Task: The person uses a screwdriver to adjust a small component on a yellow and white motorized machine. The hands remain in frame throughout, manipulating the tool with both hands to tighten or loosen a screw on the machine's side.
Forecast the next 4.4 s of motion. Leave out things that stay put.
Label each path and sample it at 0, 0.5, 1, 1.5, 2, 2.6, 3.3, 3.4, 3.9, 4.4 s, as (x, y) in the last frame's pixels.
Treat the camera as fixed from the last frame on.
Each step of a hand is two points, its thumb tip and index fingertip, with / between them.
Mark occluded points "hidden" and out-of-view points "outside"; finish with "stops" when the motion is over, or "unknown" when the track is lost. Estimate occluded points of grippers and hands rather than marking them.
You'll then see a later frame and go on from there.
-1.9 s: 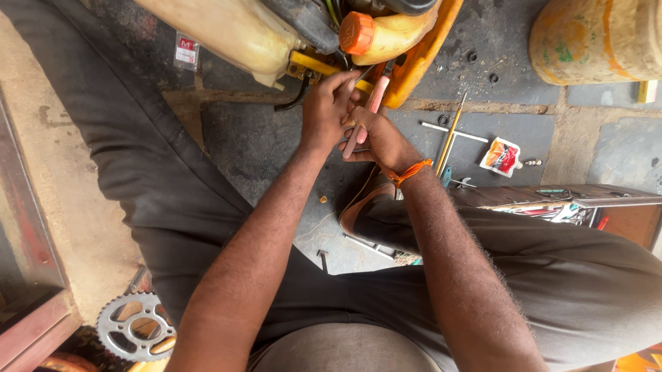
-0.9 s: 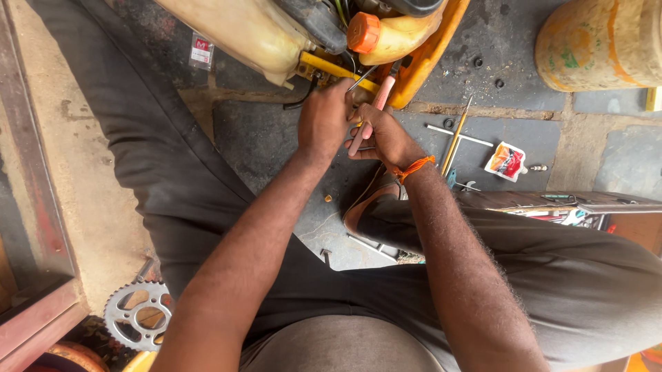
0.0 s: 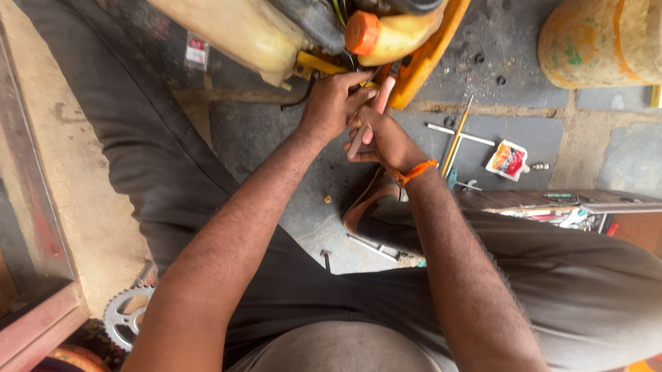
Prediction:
thin metal wrench: (371, 75) (367, 77) (363, 78) (362, 86) (367, 87) (373, 76) hidden hidden hidden hidden
left hand: (374, 88)/(369, 71) (390, 62)/(388, 70) (354, 89)/(362, 94) (355, 96)/(360, 87) (359, 96)/(362, 90) (367, 77)/(366, 78) (386, 70)/(375, 74) (387, 71)/(377, 77) (407, 57)/(398, 67) (386, 63)/(380, 80)

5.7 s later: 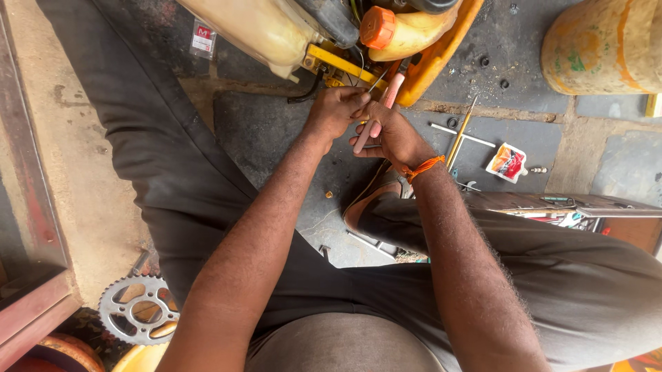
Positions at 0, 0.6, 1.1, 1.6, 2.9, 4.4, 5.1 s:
pink-handled pliers: (389, 96) (391, 96) (399, 94) (404, 95) (388, 97) stops
left hand: (369, 93)/(373, 98) (372, 89)/(372, 88) (368, 90)/(370, 93) (367, 91)/(369, 91) (372, 79)/(367, 85) (366, 78)/(364, 90) (359, 96)/(363, 97)
right hand: (372, 104)/(359, 116) (372, 107)/(359, 119) (392, 101)/(382, 112) (395, 106)/(382, 104) (378, 96)/(362, 108) (366, 111)/(354, 118) (374, 110)/(363, 123)

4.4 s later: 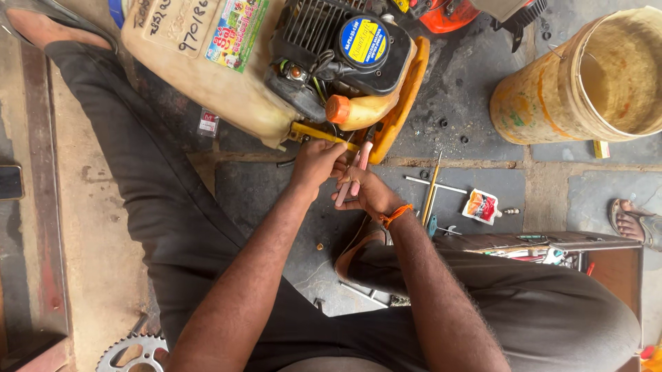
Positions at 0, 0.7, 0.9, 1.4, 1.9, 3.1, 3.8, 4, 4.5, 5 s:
left hand: (343, 146)/(343, 155) (340, 160)/(344, 161) (340, 161)/(344, 160) (346, 159)/(348, 155) (380, 126)/(375, 140) (344, 160)/(347, 156) (354, 147)/(354, 155) (374, 131)/(371, 135) (353, 139)/(354, 150) (349, 147)/(352, 154)

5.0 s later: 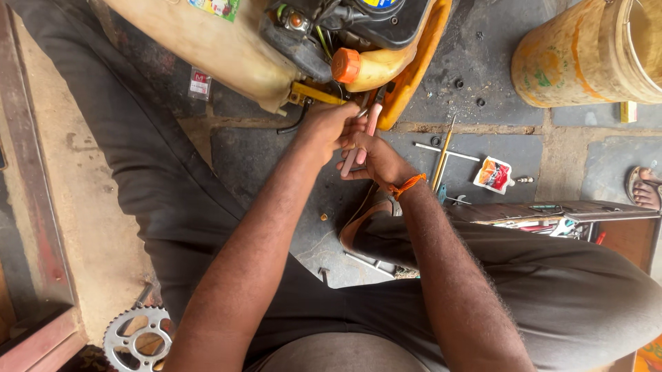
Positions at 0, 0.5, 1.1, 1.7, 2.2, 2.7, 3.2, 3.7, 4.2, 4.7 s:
pink-handled pliers: (369, 125) (371, 124) (369, 125) (370, 126) (373, 124) (370, 125) (367, 125) (378, 101) (372, 109) (367, 118)
thin metal wrench: (363, 110) (353, 118) (352, 113) (353, 109) (362, 101) (356, 99) (363, 98) hidden hidden hidden
left hand: (356, 109)/(358, 117) (336, 132)/(339, 134) (345, 127)/(342, 119) (343, 127)/(342, 117) (360, 120)/(355, 105) (358, 102)/(355, 107) (366, 99)/(361, 106) (380, 94)/(379, 99) (378, 101)/(372, 101) (367, 105)/(351, 113)
right hand: (351, 139)/(342, 142) (358, 132)/(349, 144) (353, 136)/(344, 140) (353, 140)/(346, 148) (356, 137)/(347, 141) (356, 133)/(344, 144) (349, 141)/(345, 151) (354, 138)/(345, 128) (347, 135)/(336, 135) (347, 131)/(341, 132)

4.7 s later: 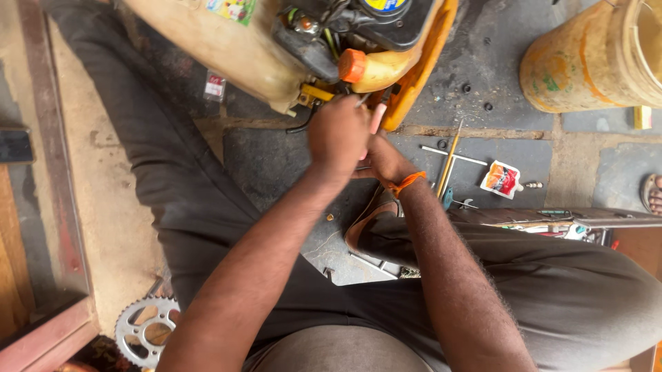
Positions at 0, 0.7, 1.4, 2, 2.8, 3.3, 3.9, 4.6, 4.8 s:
pink-handled pliers: (374, 121) (375, 128) (380, 124) (385, 125) (385, 122) (381, 124) (375, 127) (362, 151) (359, 158)
thin metal wrench: hidden (360, 119) (365, 119) (364, 113) (381, 97) (372, 100) (361, 103) hidden hidden
left hand: (374, 107)/(359, 115) (357, 127)/(353, 120) (369, 136)/(358, 138) (351, 131)/(351, 129) (385, 102)/(377, 114) (384, 106)/(372, 110) (353, 111)/(349, 119) (392, 103)/(384, 111) (406, 99)/(400, 112)
right hand: (354, 133)/(349, 135) (360, 141)/(350, 141) (364, 133)/(352, 143) (374, 137)/(364, 139) (363, 141)/(348, 143) (360, 133)/(346, 136) (358, 140)/(349, 148) (361, 136)/(350, 148) (360, 134)/(349, 145)

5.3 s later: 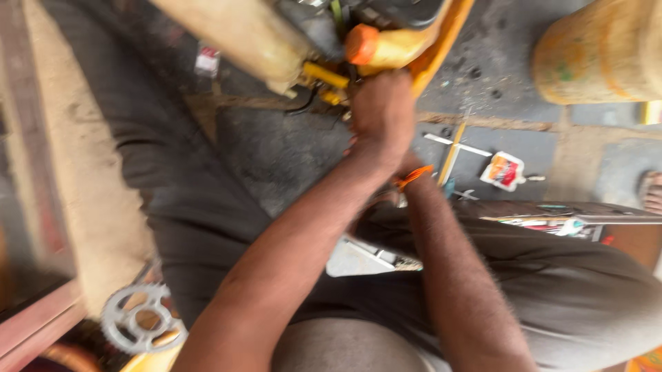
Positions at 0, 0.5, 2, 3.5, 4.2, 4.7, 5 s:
pink-handled pliers: (367, 126) (375, 108) (382, 109) (390, 108) (391, 90) (382, 108) (383, 108)
thin metal wrench: hidden (357, 84) (363, 97) (387, 84) (385, 79) (359, 89) (363, 93)
left hand: (401, 84)/(398, 89) (351, 95)/(345, 96) (351, 114)/(349, 111) (389, 93)/(378, 96) (391, 88)/(376, 94) (345, 103)/(342, 109) (353, 107)/(351, 102)
right hand: (363, 118)/(350, 124) (359, 118)/(344, 124) (365, 123)/(350, 133) (374, 118)/(358, 128) (361, 119)/(346, 119) (368, 115)/(362, 129) (364, 120)/(365, 134)

